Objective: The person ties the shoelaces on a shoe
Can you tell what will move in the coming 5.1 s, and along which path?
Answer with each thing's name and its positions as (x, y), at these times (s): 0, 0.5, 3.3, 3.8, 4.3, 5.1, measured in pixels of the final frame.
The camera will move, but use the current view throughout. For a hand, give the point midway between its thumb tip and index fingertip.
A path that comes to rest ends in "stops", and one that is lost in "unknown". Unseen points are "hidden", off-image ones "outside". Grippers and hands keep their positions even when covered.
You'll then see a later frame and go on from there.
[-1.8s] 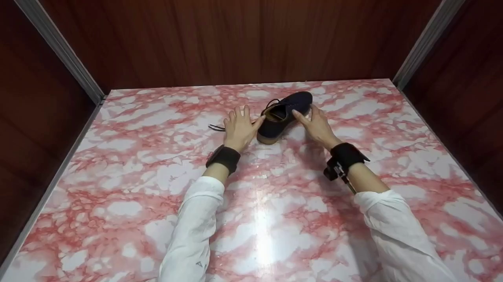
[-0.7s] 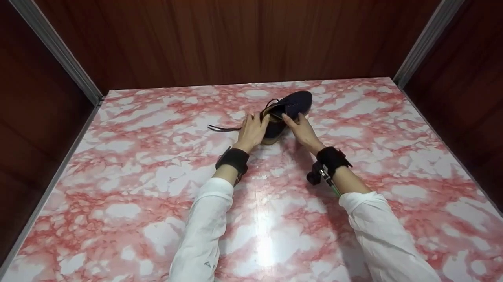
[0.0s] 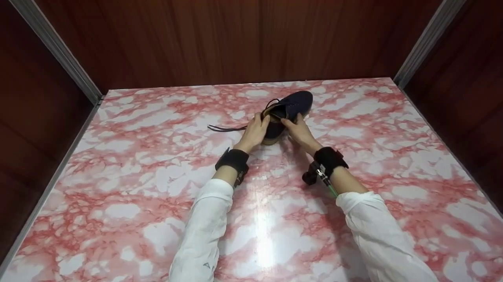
navy blue shoe: (284, 116) (283, 116) (275, 123) (273, 125) (272, 128) (270, 133)
dark shoelace: (269, 106) (267, 106) (253, 122) (252, 124) (251, 125) (249, 128)
left hand: (269, 113) (270, 114) (266, 119) (267, 125) (265, 126) (264, 133)

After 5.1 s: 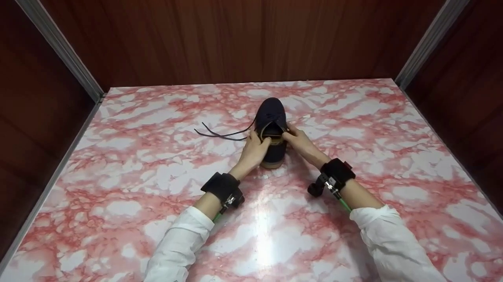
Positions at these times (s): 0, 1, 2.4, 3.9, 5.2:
navy blue shoe: (271, 132) (271, 139) (271, 146) stops
dark shoelace: (251, 127) (249, 132) (249, 139) (249, 141) (255, 139)
left hand: (266, 132) (266, 140) (267, 149) stops
right hand: (289, 126) (288, 133) (288, 141) (291, 141) (271, 133)

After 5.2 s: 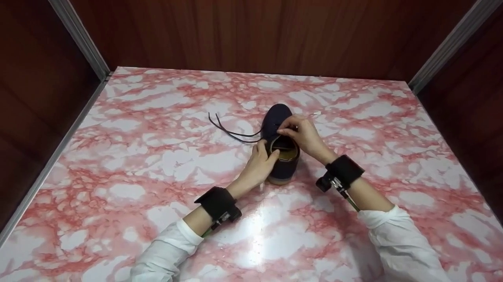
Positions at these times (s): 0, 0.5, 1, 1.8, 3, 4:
dark shoelace: (267, 132) (273, 130) (280, 130) stops
left hand: (275, 142) (276, 143) (276, 143) (277, 143) (276, 139) (278, 122)
right hand: (284, 127) (292, 116) (312, 107) (353, 117) (344, 146) (337, 142)

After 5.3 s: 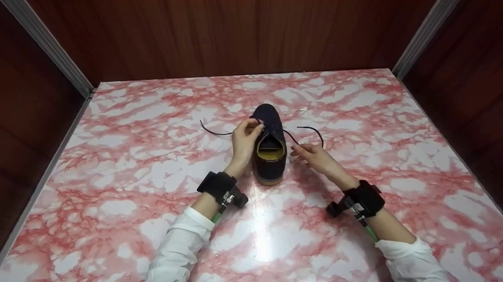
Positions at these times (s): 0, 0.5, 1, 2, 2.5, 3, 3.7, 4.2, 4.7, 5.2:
dark shoelace: (270, 129) (270, 129) (271, 128) (270, 126) (270, 126) (273, 125) (275, 120) (274, 115) (272, 114) (267, 115)
left hand: (264, 122) (264, 122) (264, 121) (264, 121) (263, 121) (269, 117) (276, 116) (279, 115) stops
right hand: (297, 146) (295, 137) (297, 125) (290, 117) (291, 115) (291, 113) (287, 102) (277, 98) (267, 98) (254, 94)

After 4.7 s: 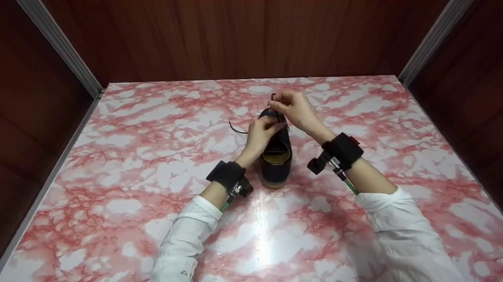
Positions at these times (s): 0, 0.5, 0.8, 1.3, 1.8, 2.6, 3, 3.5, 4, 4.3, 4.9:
right hand: (274, 101) (262, 98) (255, 102) (253, 105) (277, 99) (283, 113) (283, 115) (282, 108) (285, 100) (286, 95) (286, 83)

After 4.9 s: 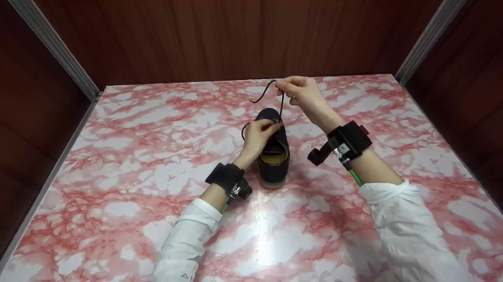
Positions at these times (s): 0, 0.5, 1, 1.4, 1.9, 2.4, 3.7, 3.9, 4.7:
right hand: (282, 84) (291, 83) (301, 91) (306, 98) (312, 106) (310, 107) (305, 114) (308, 114) (302, 121)

